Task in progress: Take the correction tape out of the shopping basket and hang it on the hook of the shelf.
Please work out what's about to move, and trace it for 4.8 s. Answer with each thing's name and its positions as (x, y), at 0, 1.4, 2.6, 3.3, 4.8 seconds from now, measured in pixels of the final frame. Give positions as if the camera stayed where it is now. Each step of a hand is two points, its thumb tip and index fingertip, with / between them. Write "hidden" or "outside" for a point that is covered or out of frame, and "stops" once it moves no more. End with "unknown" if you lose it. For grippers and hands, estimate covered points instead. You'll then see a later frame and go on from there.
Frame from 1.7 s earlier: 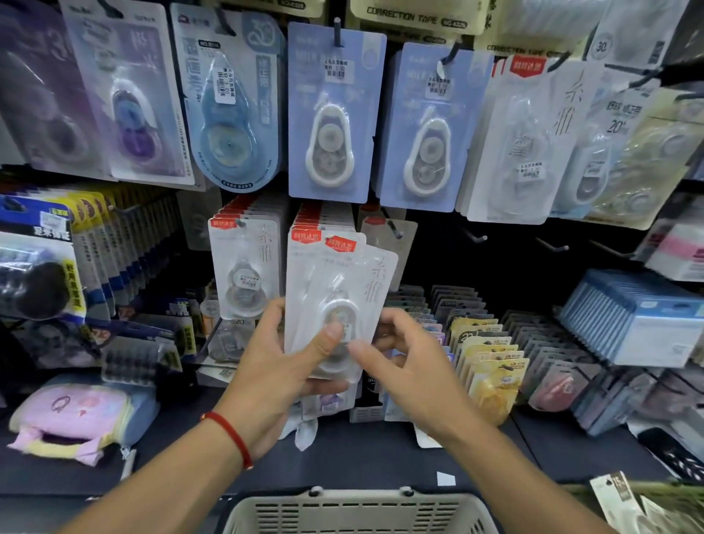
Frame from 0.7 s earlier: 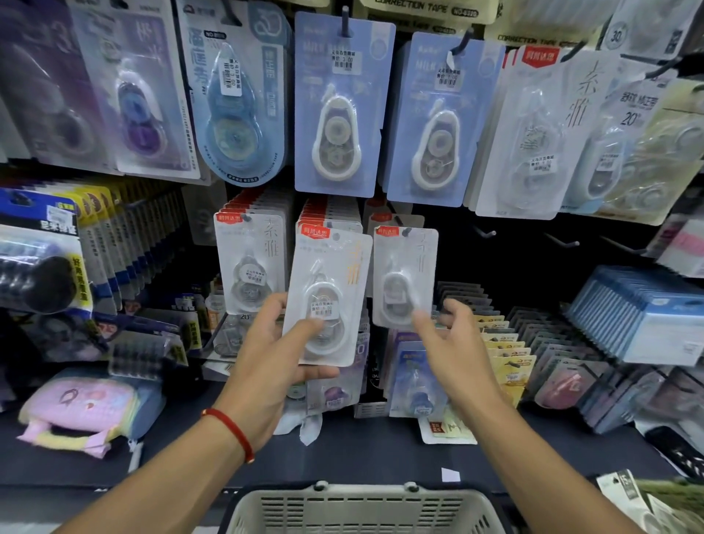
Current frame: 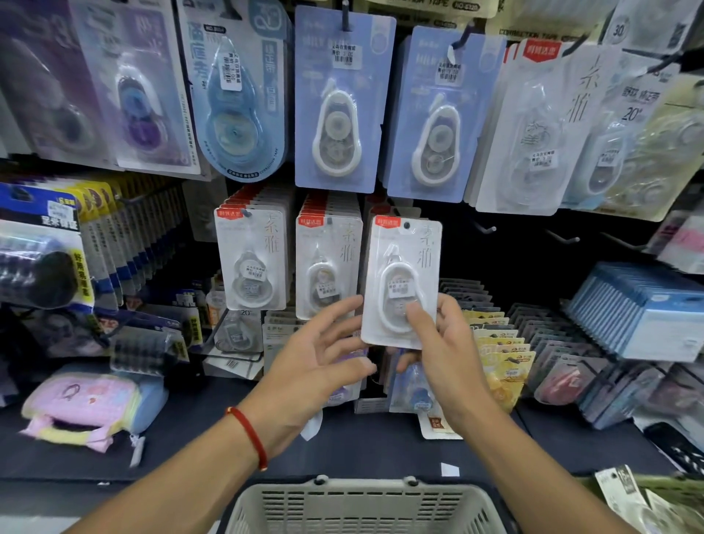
white correction tape pack with red label: (401, 282) (328, 249) stops
left hand: (366, 368)/(360, 304) (317, 347)/(337, 303) outside outside outside
right hand: (409, 303)/(408, 300) (391, 299)/(384, 263) outside outside outside

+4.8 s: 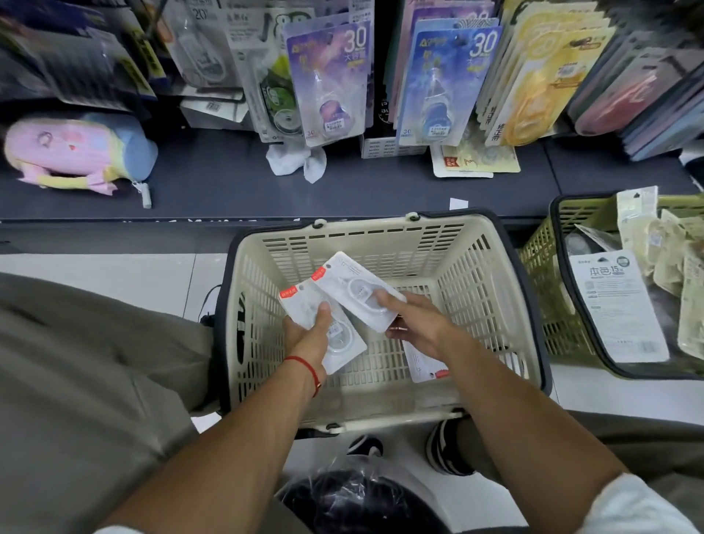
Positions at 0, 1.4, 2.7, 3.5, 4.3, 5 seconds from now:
white correction tape pack with red label: (427, 358) (383, 259) outside hidden hidden hidden
white correction tape pack with red label: (359, 291) (338, 278) outside outside outside outside
white correction tape pack with red label: (324, 325) (364, 331) hidden hidden outside outside
left hand: (328, 303)/(320, 304) (329, 237)/(386, 259) outside outside outside outside
right hand: (372, 296)/(370, 307) (404, 283)/(346, 278) outside outside outside outside

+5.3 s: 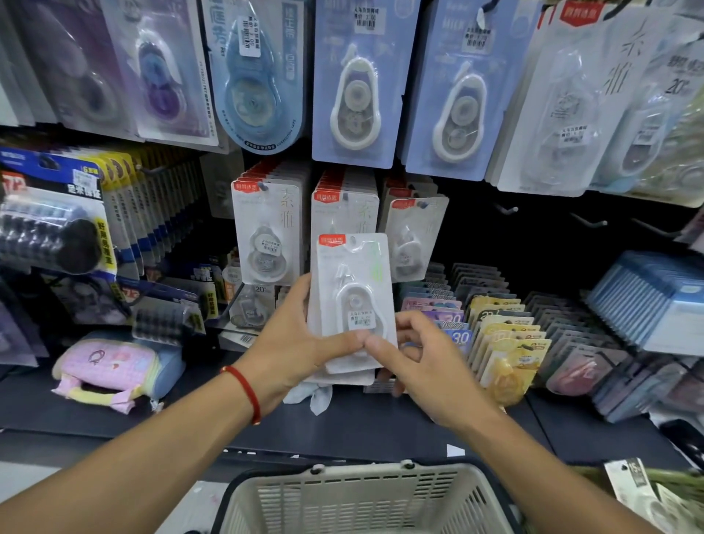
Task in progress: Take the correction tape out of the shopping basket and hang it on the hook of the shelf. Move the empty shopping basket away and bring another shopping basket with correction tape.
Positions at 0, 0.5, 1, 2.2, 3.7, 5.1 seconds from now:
white correction tape pack with red label: (356, 299) (429, 262) (427, 261) hidden hidden hidden
white correction tape pack with red label: (316, 308) (335, 307) (337, 295) (415, 254) stops
white shopping basket: (365, 504) (365, 504) (365, 504) (365, 504) outside outside
green shopping basket: (644, 502) (644, 502) (644, 502) (644, 502) (644, 502) outside
left hand: (370, 343)/(343, 284) (337, 340)/(332, 282) (339, 325)/(330, 275) (352, 339)/(369, 283) outside/(219, 511) outside
right hand: (369, 339)/(376, 328) (437, 295)/(438, 291) (441, 290)/(448, 286) (433, 295)/(457, 266) outside outside

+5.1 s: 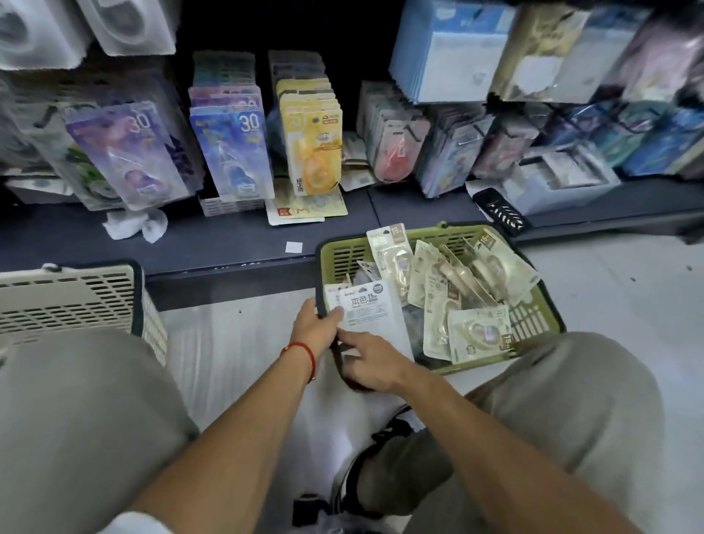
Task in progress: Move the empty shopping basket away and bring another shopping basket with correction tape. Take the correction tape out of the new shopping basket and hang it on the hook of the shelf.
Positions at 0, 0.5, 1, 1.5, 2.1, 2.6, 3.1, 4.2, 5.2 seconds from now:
green shopping basket: (438, 303) (348, 333) (243, 217) stops
beige 15m correction tape pack: (508, 268) (508, 268) (508, 268) (508, 268) (429, 262) (394, 259) (392, 243) outside outside
beige 15m correction tape pack: hidden hidden hidden hidden (377, 235) (314, 265) (310, 221) outside outside
beige 15m correction tape pack: hidden hidden hidden hidden (338, 277) (293, 279) hidden hidden hidden
beige 15m correction tape pack: hidden hidden (368, 263) (319, 289) (293, 272) (273, 284) (279, 241) outside outside
left hand: (338, 312)/(332, 303) (223, 335)/(223, 333) (299, 333)/(295, 287) (323, 291)/(314, 280) (347, 271)/(326, 263) (320, 290)/(298, 276) (327, 253)/(301, 238) (139, 34)/outside (122, 14)/outside
right hand: (351, 365)/(327, 338) (416, 318)/(425, 296) (372, 292)/(382, 278) (374, 280)/(382, 270) (406, 274)/(397, 263) (404, 291)/(413, 274) (415, 272)/(418, 262) outside outside

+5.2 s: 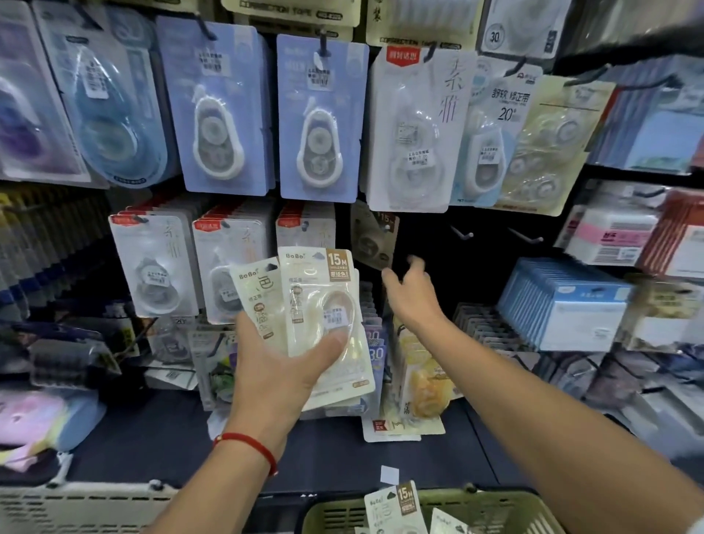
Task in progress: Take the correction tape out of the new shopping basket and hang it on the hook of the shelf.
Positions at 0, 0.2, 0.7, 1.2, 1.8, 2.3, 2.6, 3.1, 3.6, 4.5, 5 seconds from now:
beige 15m correction tape pack: (327, 325) (333, 328) (369, 327) (388, 292) (367, 249) (338, 257) (338, 257) (338, 257) hidden hidden hidden
beige 15m correction tape pack: hidden hidden (327, 341) (316, 326) (316, 325) (355, 333) (395, 287) (392, 286) (374, 244) (345, 242) (345, 242)
beige 15m correction tape pack: (262, 306) (269, 315) (293, 328) (248, 305) (243, 309) (286, 325) (287, 348) (284, 342) (295, 326) (381, 299) (367, 272)
left hand: (346, 334)/(284, 295) (348, 330)/(291, 295) (353, 341)/(319, 299) (310, 321)/(254, 296) (315, 322)/(260, 304) (358, 339)/(306, 308) (314, 320)/(288, 303) (309, 338)/(282, 310) (323, 334)/(297, 308) (368, 364)/(357, 309) (339, 350)/(335, 294)
right hand: (385, 266)/(408, 257) (373, 296)/(361, 304) (383, 331)/(383, 317) (405, 295)/(410, 278) (382, 265)/(399, 260) (359, 334)/(368, 319) (396, 285)/(409, 258) (398, 285)/(407, 276) (381, 256)/(399, 269) (406, 283)/(402, 279) (386, 265)/(391, 270)

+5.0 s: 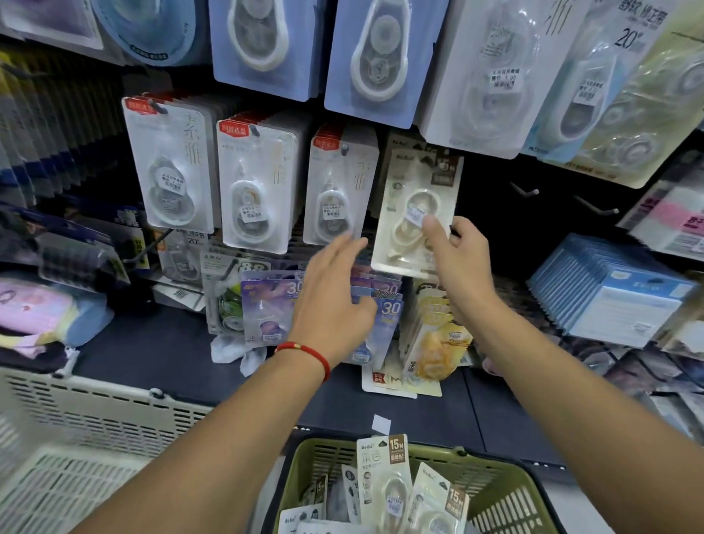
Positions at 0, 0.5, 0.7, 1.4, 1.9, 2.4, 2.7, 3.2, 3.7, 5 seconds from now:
beige 15m correction tape pack: (416, 209) (461, 281) stops
bunch of beige correction tape packs: (308, 521) (308, 521) (308, 521) outside outside outside outside outside outside (374, 258)
beige 15m correction tape pack: (436, 503) (436, 503) (436, 503) (436, 503) (436, 503) (436, 503) (436, 503) (429, 523) outside (424, 243)
left hand: (360, 296)/(365, 235) (351, 311)/(365, 273) (356, 354)/(372, 351) outside outside/(313, 531) outside/(318, 527) outside/(346, 504) outside/(339, 501) (417, 533)/(395, 484) (390, 275)/(366, 235)
right hand: (427, 212)/(429, 221) (417, 233)/(418, 248) (444, 335)/(443, 340) outside outside outside (373, 523)/(399, 468) outside/(424, 532) (440, 484)/(440, 469) (439, 245)/(443, 242)

